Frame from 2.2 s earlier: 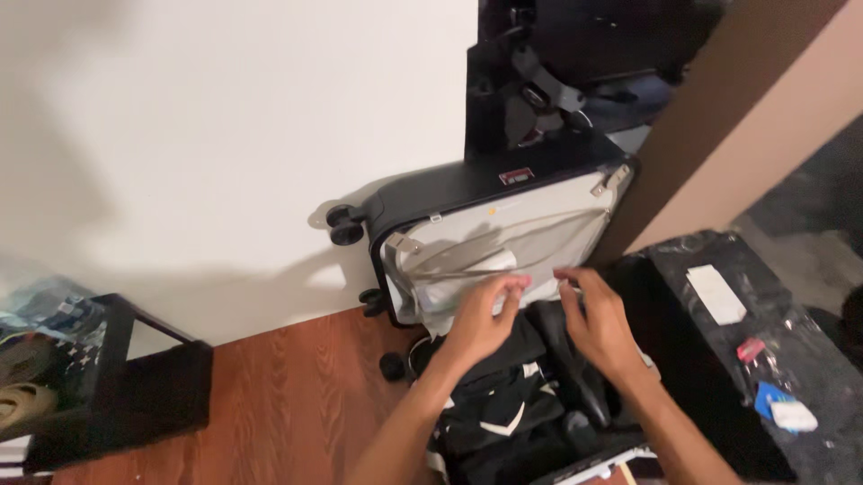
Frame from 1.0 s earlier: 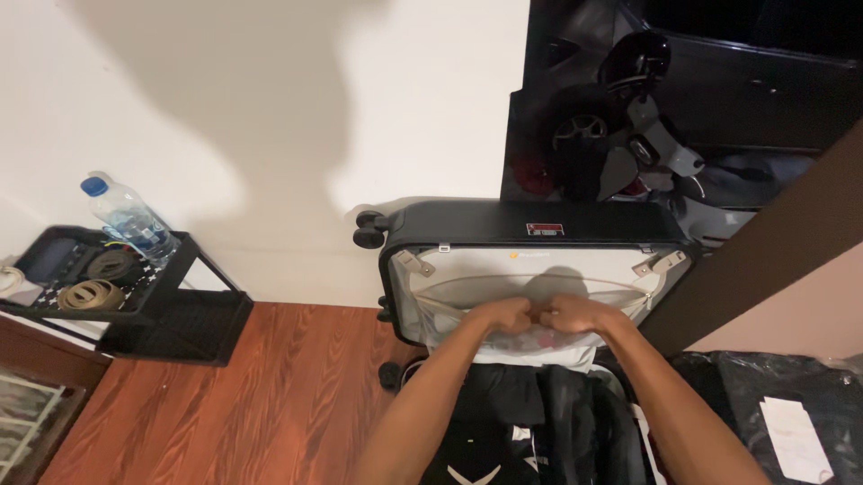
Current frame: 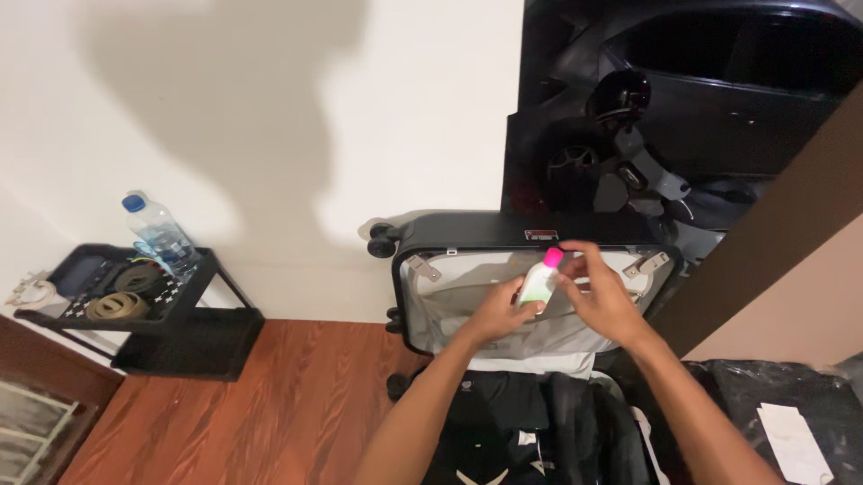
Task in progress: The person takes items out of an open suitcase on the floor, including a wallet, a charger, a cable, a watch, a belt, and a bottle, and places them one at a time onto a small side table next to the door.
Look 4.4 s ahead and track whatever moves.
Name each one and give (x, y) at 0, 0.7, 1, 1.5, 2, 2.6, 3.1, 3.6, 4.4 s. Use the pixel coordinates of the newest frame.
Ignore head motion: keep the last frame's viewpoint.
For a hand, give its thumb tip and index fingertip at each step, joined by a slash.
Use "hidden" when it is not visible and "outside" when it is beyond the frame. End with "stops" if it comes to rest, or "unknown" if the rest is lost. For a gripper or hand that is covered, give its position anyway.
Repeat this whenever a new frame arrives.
small white bottle with pink cap: (539, 282) (494, 352) (457, 403) (396, 449) outside outside outside (152, 447) (58, 316)
left hand: (543, 306)/(541, 287) (483, 382)/(495, 352) (440, 438)/(442, 394) (374, 474)/(382, 445) outside outside outside (98, 477)/(122, 446) (27, 328)/(43, 305)
right hand: (559, 277)/(564, 250) (494, 389)/(503, 361) (450, 447)/(465, 413) outside/(409, 457) outside outside outside (144, 475)/(164, 448) (39, 327)/(50, 306)

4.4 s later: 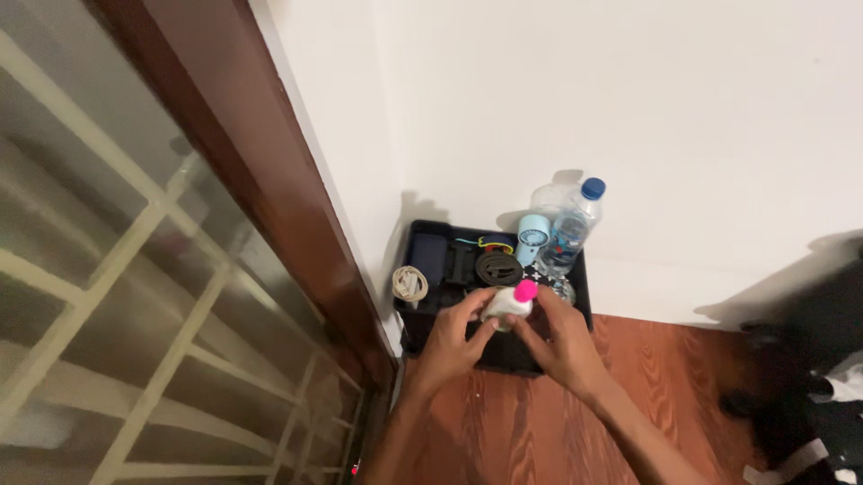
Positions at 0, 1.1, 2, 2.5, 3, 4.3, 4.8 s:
small white bottle with pink cap: (508, 303) (550, 267) (564, 286) (578, 299) (581, 299) (438, 273) (439, 277)
left hand: (497, 319)/(499, 289) (535, 302)/(528, 286) (552, 310)/(550, 270) (553, 305)/(570, 279) (561, 289)/(572, 273) (428, 289)/(425, 259) (425, 287)/(426, 260)
right hand: (512, 320)/(520, 294) (553, 274)/(565, 260) (564, 297)/(583, 285) (569, 309)/(585, 286) (568, 313)/(587, 294) (443, 282)/(446, 263) (444, 288)/(446, 272)

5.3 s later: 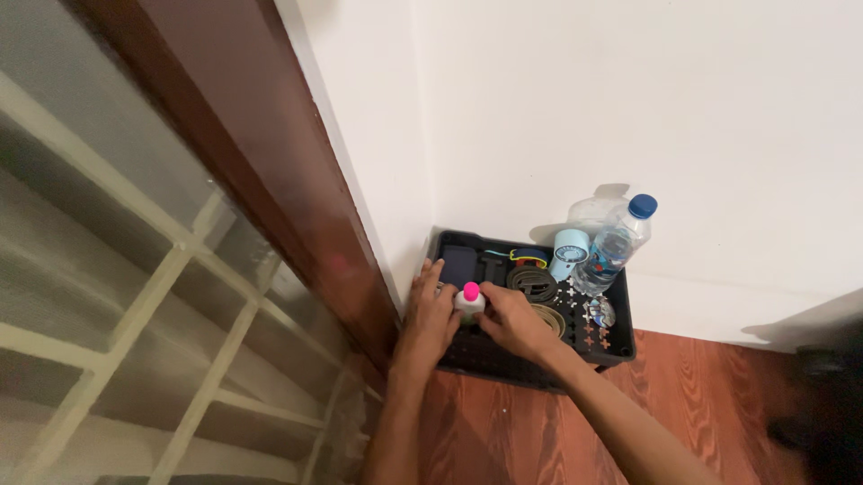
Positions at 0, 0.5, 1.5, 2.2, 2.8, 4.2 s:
small white bottle with pink cap: (468, 303) (467, 304) (589, 297) (590, 289) (524, 245) (531, 245)
small navy, yellow and red strap: (527, 257) (527, 257) hidden (528, 257) (483, 283) (473, 312)
left hand: (458, 312)/(454, 290) (463, 315)/(456, 293) (527, 265)/(531, 255) (520, 255)/(520, 245) (474, 283)/(477, 270) (465, 302)/(469, 295)
right hand: (476, 317)/(478, 300) (478, 323)/(476, 299) (591, 310)/(601, 299) (594, 304)/(602, 287) (531, 252)/(531, 231) (512, 285)/(507, 263)

